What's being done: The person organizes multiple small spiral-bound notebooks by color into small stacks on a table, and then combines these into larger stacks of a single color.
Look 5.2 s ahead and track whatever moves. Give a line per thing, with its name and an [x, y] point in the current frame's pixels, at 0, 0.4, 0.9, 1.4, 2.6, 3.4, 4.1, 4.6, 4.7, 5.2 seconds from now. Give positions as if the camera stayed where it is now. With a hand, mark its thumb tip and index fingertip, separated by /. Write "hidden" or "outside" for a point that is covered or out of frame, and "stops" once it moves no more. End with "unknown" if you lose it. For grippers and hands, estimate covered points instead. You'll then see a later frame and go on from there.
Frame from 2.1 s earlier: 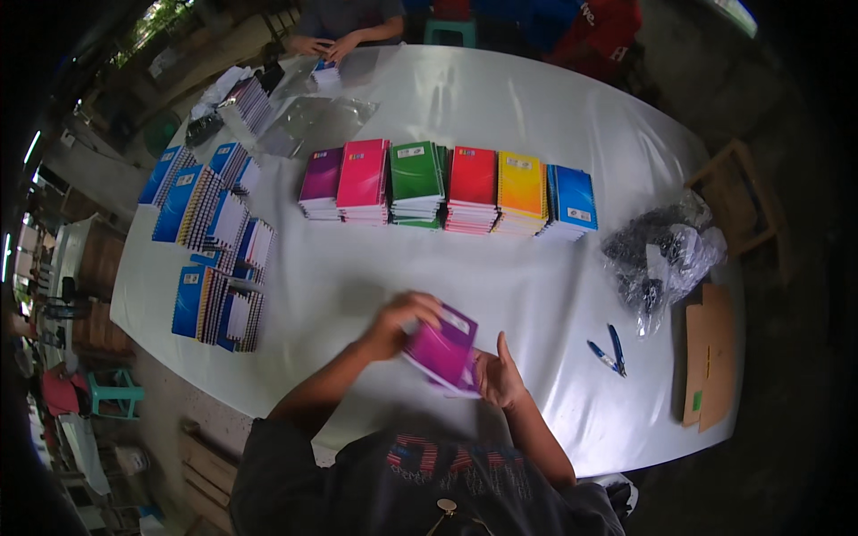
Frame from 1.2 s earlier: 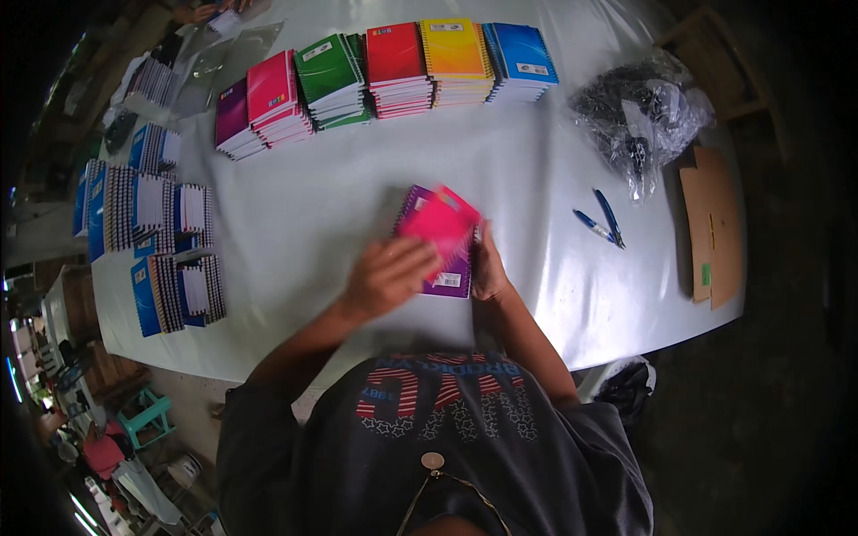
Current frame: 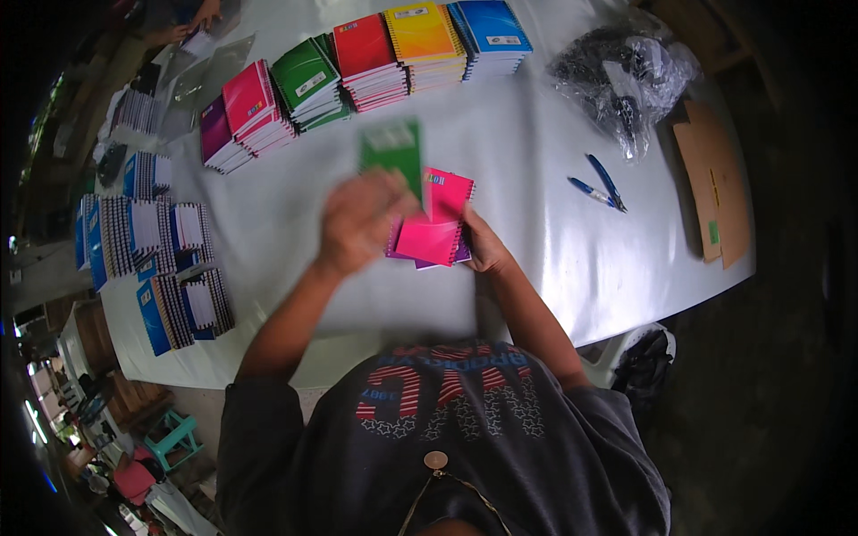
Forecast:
purple spiral notebook: [398, 241] [404, 220] [394, 234] [393, 213] [389, 206] hidden hidden hidden hidden hidden
pink spiral notebook: [434, 218] [470, 198] [464, 220] hidden hidden hidden hidden hidden hidden hidden
green spiral notebook: [391, 163] [439, 223] [430, 225] [407, 207] [403, 201] hidden hidden hidden hidden hidden
pink spiral notebook: [247, 95] [247, 95] [371, 163] [441, 220] hidden hidden hidden hidden hidden hidden
red spiral notebook: [363, 46] [363, 46] [363, 46] [363, 46] [436, 218] hidden hidden hidden hidden hidden
yellow spiral notebook: [422, 31] [422, 31] [422, 31] [422, 31] [422, 30] [414, 272] [429, 287] [430, 278] [442, 261] [487, 214]
left hand: [388, 211]/[403, 193] [271, 119]/[255, 91] [342, 169]/[343, 161] [373, 78]/[366, 48] [387, 43]/[379, 35] [403, 277]/[384, 217] [433, 284]/[412, 244] [436, 282]/[429, 252] [448, 270]/[443, 242] [496, 57]/[493, 31]
right hand: [455, 208]/[433, 203] [453, 223]/[439, 207] [463, 198]/[431, 203] [453, 204]/[429, 205] [455, 205]/[430, 203] [425, 281]/[429, 218] [423, 298]/[437, 243] [427, 284]/[442, 240] [447, 263]/[453, 222] [500, 211]/[487, 192]

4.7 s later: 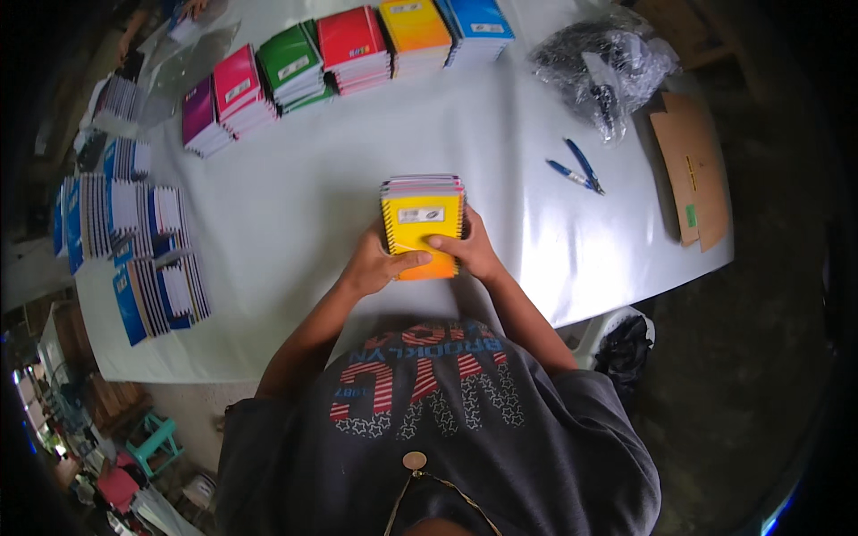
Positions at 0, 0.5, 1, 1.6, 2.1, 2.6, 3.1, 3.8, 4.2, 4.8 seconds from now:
yellow spiral notebook: [424, 237] [468, 194] [465, 189] [441, 181] hidden hidden hidden hidden hidden hidden
blue spiral notebook: [479, 16] [479, 16] [508, 28] [474, 187] [478, 200] hidden hidden hidden hidden hidden
blue spiral notebook: hidden hidden [500, 10] [500, 10] [486, 139] [416, 269] [423, 280] [413, 258] [206, 284] [109, 304]
left hand: [429, 246]/[424, 220] [480, 46]/[480, 21] [471, 36]/[482, 26] [486, 42]/[491, 21] [450, 178]/[467, 166] [403, 271]/[390, 214] [425, 285]/[397, 231] [405, 296]/[380, 251] [216, 318]/[224, 292] [110, 307]/[129, 300]
right hand: [428, 239]/[434, 201] [481, 191]/[467, 174] [496, 183]/[463, 165] [486, 189]/[462, 174] [500, 184]/[464, 168] [428, 282]/[431, 205] [413, 295]/[437, 222] [405, 263]/[408, 227] [382, 265]/[375, 229] [403, 275]/[394, 257]

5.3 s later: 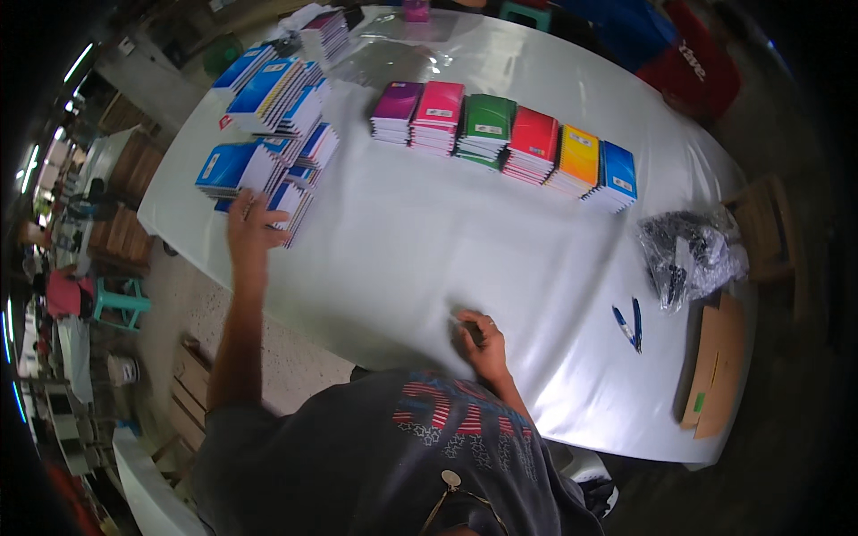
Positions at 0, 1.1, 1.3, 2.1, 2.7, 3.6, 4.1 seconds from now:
purple spiral notebook: [397, 100] [491, 211] [508, 297] [507, 300] [496, 268] hidden hidden
pink spiral notebook: [440, 105] [440, 105] [440, 105] [530, 263] [509, 292] [514, 314] [504, 328]
green spiral notebook: [489, 117] [489, 117] [489, 117] [489, 117] [485, 109] [501, 283] [491, 276]
green spiral notebook: hidden hidden hidden hidden hidden [498, 98] [523, 288]
left hand: [268, 194]/[263, 189] [470, 210]/[477, 198] [475, 217]/[502, 206] [491, 267]/[505, 262] [477, 128]/[476, 115] [465, 112]/[467, 103] [533, 163]/[545, 148]
right hand: [464, 331]/[465, 314] [535, 287]/[500, 279] [520, 292]/[508, 284] [540, 292]/[518, 276] [531, 287]/[513, 278] [525, 290]/[511, 278] [526, 298]/[511, 283]

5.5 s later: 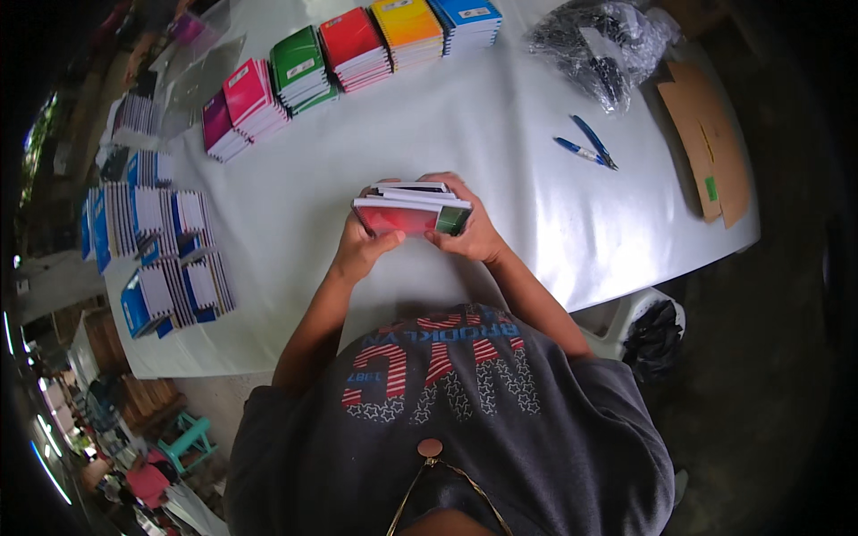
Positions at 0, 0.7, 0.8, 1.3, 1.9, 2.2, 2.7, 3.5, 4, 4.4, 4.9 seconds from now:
green spiral notebook: [453, 220] [468, 206] [469, 205] [479, 197] [480, 180] [471, 187] hidden hidden hidden hidden hidden
red spiral notebook: [397, 220] [425, 242] [424, 242] [434, 213] [453, 173] [463, 183] [424, 183] hidden hidden hidden hidden
yellow spiral notebook: [406, 20] [406, 20] [406, 20] [406, 20] [395, 10] [436, 164] [454, 171] hidden hidden hidden hidden
yellow spiral notebook: hidden hidden hidden hidden [418, 15] [418, 15] [419, 10] [423, 231] [432, 265] [432, 260] [434, 256]
left hand: [403, 234]/[394, 183] [431, 242]/[417, 209] [431, 241]/[418, 209] [441, 227]/[438, 208] [390, 41]/[385, 28] [432, 111]/[443, 108] [402, 28]/[392, 13] [419, 234]/[407, 193] [440, 264]/[423, 218] [441, 258]/[427, 220] [441, 254]/[429, 222]
right hand: [428, 240]/[425, 183] [418, 250]/[438, 210] [419, 248]/[438, 211] [444, 212]/[444, 187] [474, 164]/[451, 164] [491, 155]/[443, 162] [469, 164]/[440, 164] [428, 239]/[448, 172] [428, 264]/[446, 219] [429, 258]/[452, 219] [431, 260]/[452, 212]

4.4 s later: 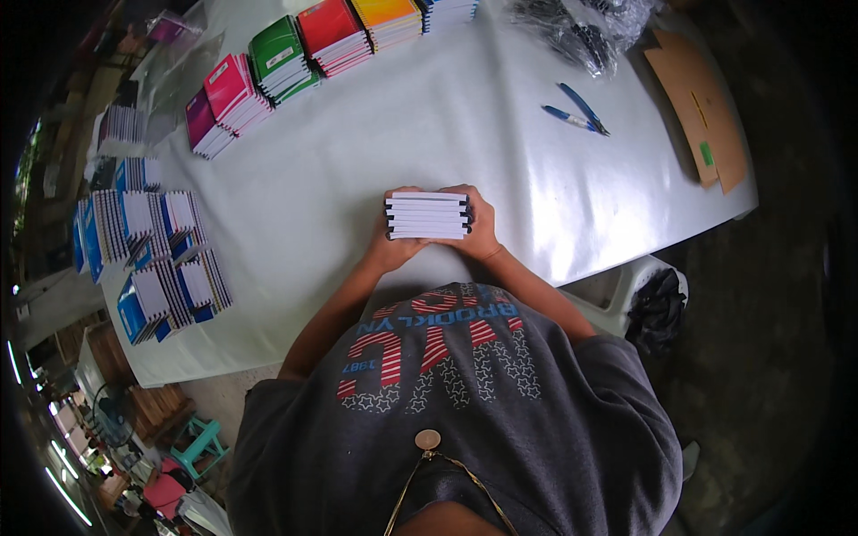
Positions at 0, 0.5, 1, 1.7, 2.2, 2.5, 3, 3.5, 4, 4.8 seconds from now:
yellow spiral notebook: [426, 234] [428, 231] [431, 234] [447, 225] [448, 224] [447, 224] [450, 223] [444, 225] [447, 225] [436, 231]
right hand: [423, 234]/[444, 193] [425, 236]/[444, 187] [435, 233]/[446, 189] stops

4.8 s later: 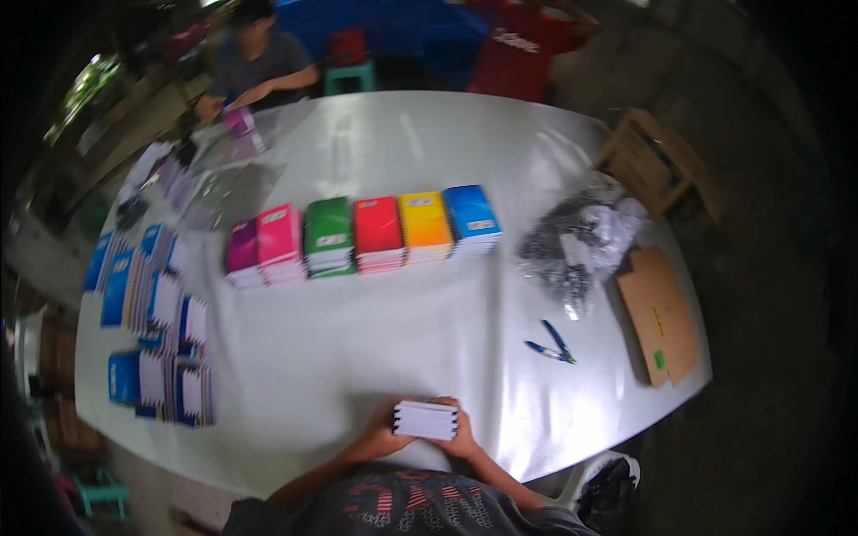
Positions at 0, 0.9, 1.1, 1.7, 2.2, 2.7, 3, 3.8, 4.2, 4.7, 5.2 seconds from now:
yellow spiral notebook: [424, 434] [423, 430] [422, 430] [423, 428] [435, 423] [441, 423] [442, 431] [441, 429] [441, 424] [439, 395] [439, 388]
left hand: [424, 431]/[416, 408] [422, 427]/[414, 404] [422, 427]/[416, 405] [421, 425]/[413, 402] [427, 426]/[419, 399] [427, 417]/[421, 391] [427, 419]/[422, 393] [425, 422]/[422, 391] [427, 418]/[423, 388] [439, 423]/[436, 390] [434, 407]/[428, 395]
right hand: [421, 434]/[435, 403] [419, 432]/[433, 404] [419, 431]/[433, 403] [418, 430]/[435, 400] [423, 429]/[439, 401] [432, 418]/[445, 396] [433, 415]/[444, 398] [432, 420]/[445, 396] [430, 418]/[445, 394] [440, 405]/[444, 379] [449, 391]/[436, 377]

